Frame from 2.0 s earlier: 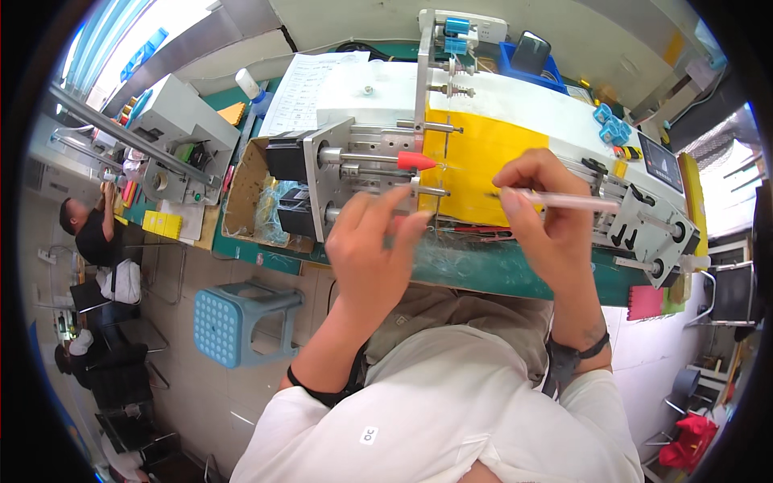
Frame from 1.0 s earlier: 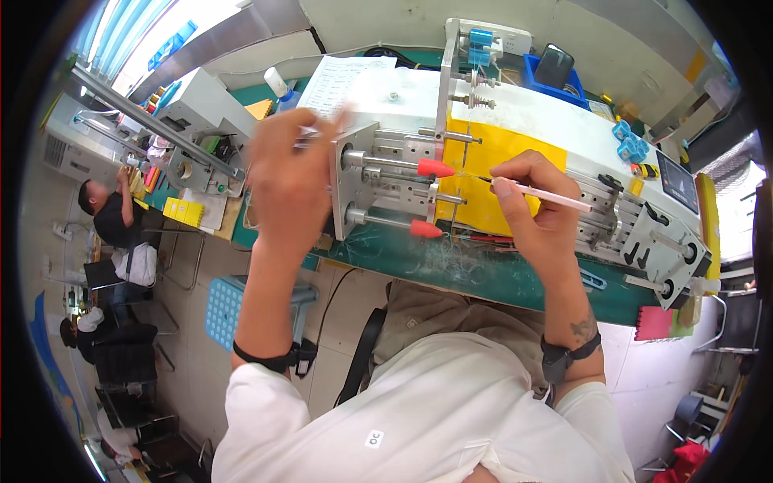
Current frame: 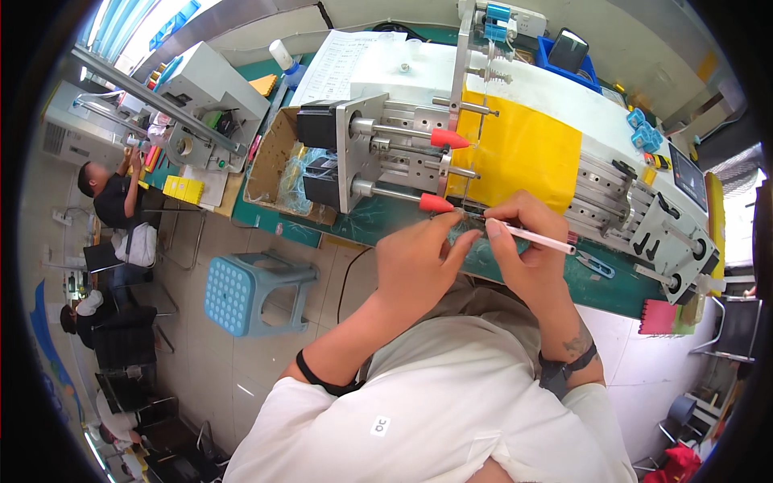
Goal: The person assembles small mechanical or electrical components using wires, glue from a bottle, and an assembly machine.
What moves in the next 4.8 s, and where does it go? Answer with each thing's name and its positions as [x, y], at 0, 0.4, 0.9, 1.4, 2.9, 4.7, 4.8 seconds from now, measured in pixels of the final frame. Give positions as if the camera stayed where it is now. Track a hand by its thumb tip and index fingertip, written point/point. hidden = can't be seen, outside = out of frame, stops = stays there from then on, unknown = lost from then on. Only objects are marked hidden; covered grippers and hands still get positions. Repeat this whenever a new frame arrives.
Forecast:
slim pale pink tweezers: [522, 233] [525, 237] [511, 246] [545, 326] hidden [585, 271] [585, 271]
thin wire with small metal end: hidden hidden hidden hidden hidden [639, 301] [641, 318]
left hand: [462, 235]/[457, 221] [331, 210]/[341, 190] [440, 210]/[461, 203] [473, 236]/[518, 213] [564, 381]/[575, 374] [635, 324]/[632, 314] [635, 330]/[634, 325]
right hand: [489, 226]/[492, 221] [493, 227]/[496, 222] [477, 226]/[479, 218] [545, 299]/[548, 292] [541, 243]/[535, 223] [624, 397]/[624, 392] [635, 401]/[637, 391]

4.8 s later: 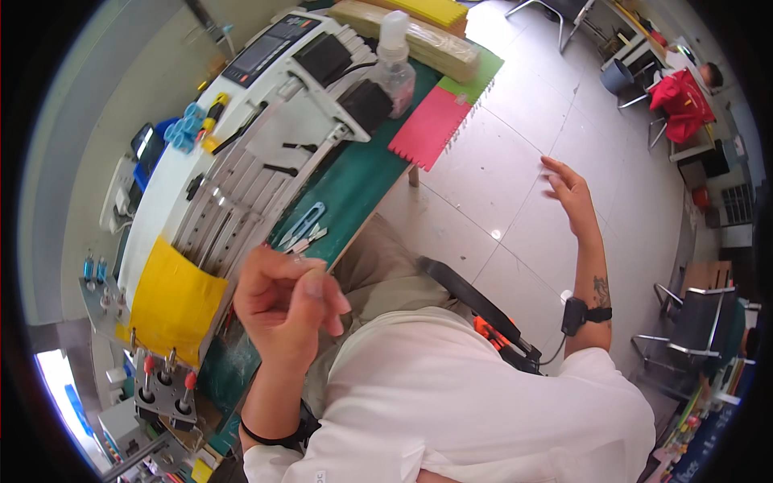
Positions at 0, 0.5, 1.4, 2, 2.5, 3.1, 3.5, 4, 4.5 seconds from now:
thin wire with small metal end: [302, 260] [444, 193] [506, 77] [496, 71] [502, 69] hidden hidden hidden hidden
left hand: [312, 276]/[307, 273] [443, 208]/[437, 204] [414, 173]/[416, 144] [408, 174]/[409, 144] [411, 175]/[410, 145] [435, 189]/[447, 160] [456, 184]/[455, 166] [98, 363]/[95, 361] [119, 391]/[112, 374]
right hand: [549, 174]/[539, 165] [448, 203]/[449, 190] [511, 72]/[510, 74] [502, 64]/[500, 66] [505, 68]/[507, 70] [531, 129]/[533, 123] [500, 191]/[476, 179] [400, 226]/[376, 222] [354, 257]/[334, 261]

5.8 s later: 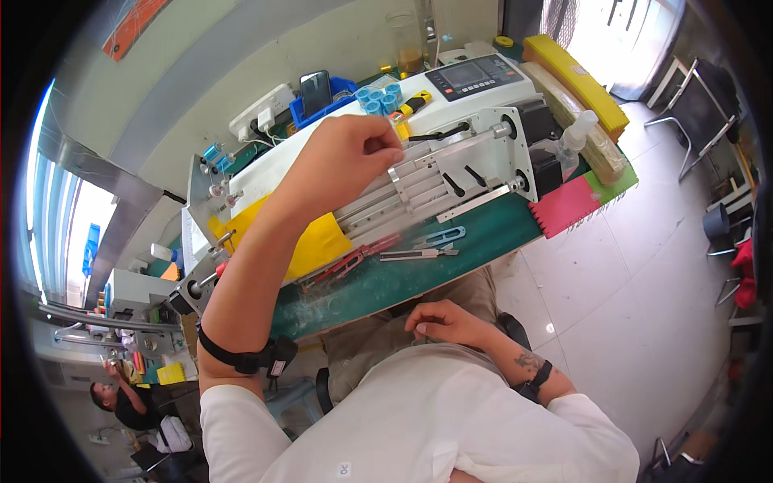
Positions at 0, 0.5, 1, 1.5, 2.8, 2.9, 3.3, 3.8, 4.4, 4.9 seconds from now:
thin wire with small metal end: hidden hidden hidden hidden hidden hidden hidden [565, 224] [466, 267] [493, 202]
left hand: [402, 159]/[396, 155] [419, 164]/[416, 162] [430, 217]/[423, 216] [363, 385]/[355, 388] [513, 249]/[539, 224] [515, 249]/[540, 224] [515, 246]/[539, 221] [518, 245]/[538, 222] [457, 268]/[458, 262] [463, 246]/[464, 243]
right hand: [419, 330]/[410, 329] [417, 328]/[408, 324] [421, 356]/[406, 349] [266, 287]/[275, 281] [633, 187]/[633, 186] [633, 188]/[633, 186] [571, 240]/[574, 238] [563, 230]/[566, 231] [473, 269]/[472, 267] [504, 180]/[512, 179]

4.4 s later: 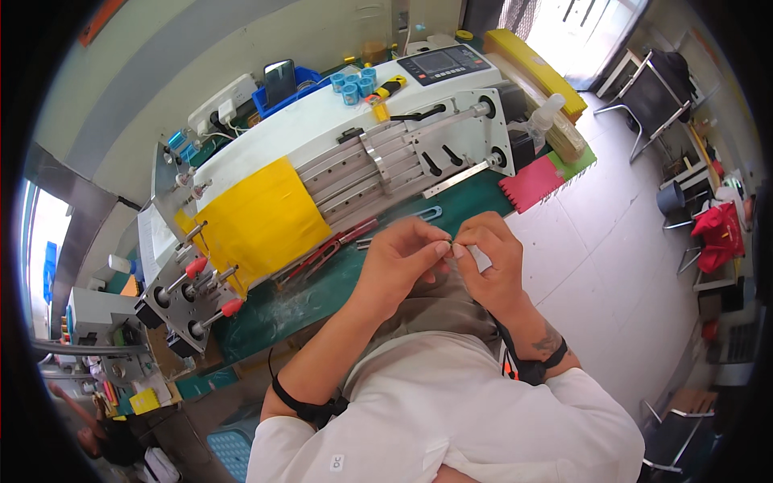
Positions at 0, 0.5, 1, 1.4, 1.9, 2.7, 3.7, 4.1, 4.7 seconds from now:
thin wire with small metal end: [452, 244] [470, 181] [480, 202] [476, 204] hidden hidden hidden hidden hidden
left hand: [443, 245]/[442, 241] [444, 225]/[443, 223] [433, 212]/[432, 188] [427, 212]/[430, 190] [279, 363]/[265, 308] [252, 303]/[262, 279] [236, 312]/[241, 316] [266, 311]/[281, 324] [487, 224]/[511, 204]
right hand: [458, 246]/[459, 243] [480, 159]/[487, 159] [484, 212]/[488, 217] [484, 221]/[485, 225] [351, 274]/[347, 269] [310, 295]/[276, 265] [320, 299]/[274, 277] [444, 253]/[433, 237] [534, 217]/[536, 210]

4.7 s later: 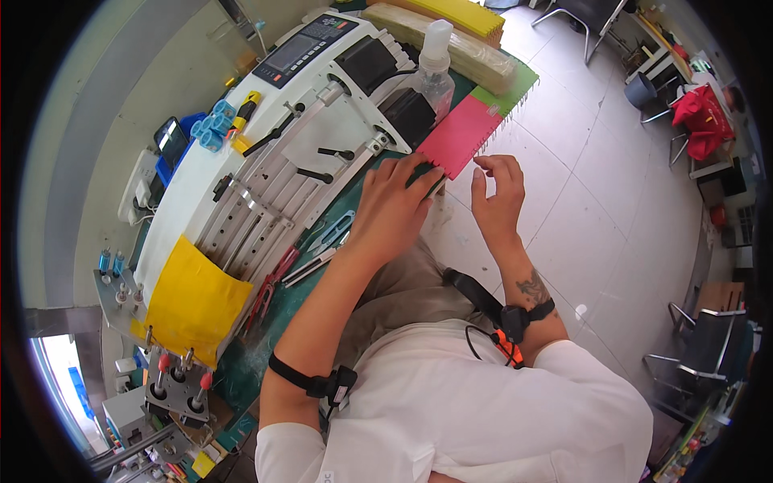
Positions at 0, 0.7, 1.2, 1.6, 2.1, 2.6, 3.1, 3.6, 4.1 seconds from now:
thin wire with small metal end: hidden [478, 153] [408, 211] [329, 185] [314, 115] [295, 205] [175, 333] hidden hidden
left hand: [421, 203]/[441, 170] [425, 201]/[445, 168] [397, 217]/[391, 210] [294, 234]/[291, 233] [292, 165]/[287, 134] [232, 409]/[223, 365] [183, 361]/[176, 319] [181, 343]/[181, 327] [194, 365]/[180, 356]
right hand: [479, 172]/[478, 163] [476, 155]/[476, 153] [411, 210]/[414, 207] [339, 162]/[345, 161] [341, 113]/[343, 105] [297, 215]/[292, 211] [183, 329]/[164, 325] [203, 325]/[174, 314] [216, 331]/[181, 327]

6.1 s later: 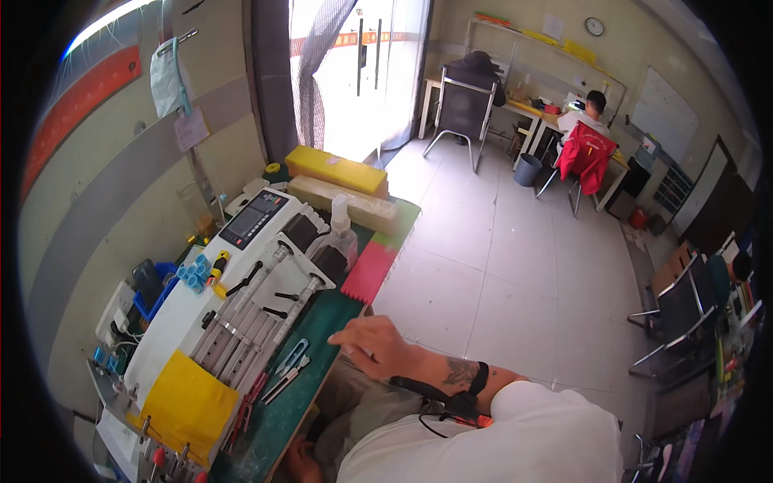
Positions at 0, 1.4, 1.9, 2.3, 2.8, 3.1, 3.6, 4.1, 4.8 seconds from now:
white glue bottle with blue tip: hidden [215, 354] [145, 388] [144, 386] [151, 379] [153, 378] [153, 378] [153, 380] [156, 374]
left hand: [307, 442]/[304, 435] outside [174, 473]/[176, 469] [186, 453]/[187, 453] [185, 461]/[173, 454] [173, 454]/[162, 453] [162, 462]/[157, 461] [216, 455]/[209, 453] [216, 454]/[207, 452]
right hand: [346, 350]/[330, 344] [210, 354]/[204, 334] [138, 388]/[135, 375] [136, 385]/[137, 376] [144, 373]/[144, 369] [147, 373]/[147, 370] [147, 372]/[146, 369] [146, 374]/[146, 372] [148, 367]/[150, 364]

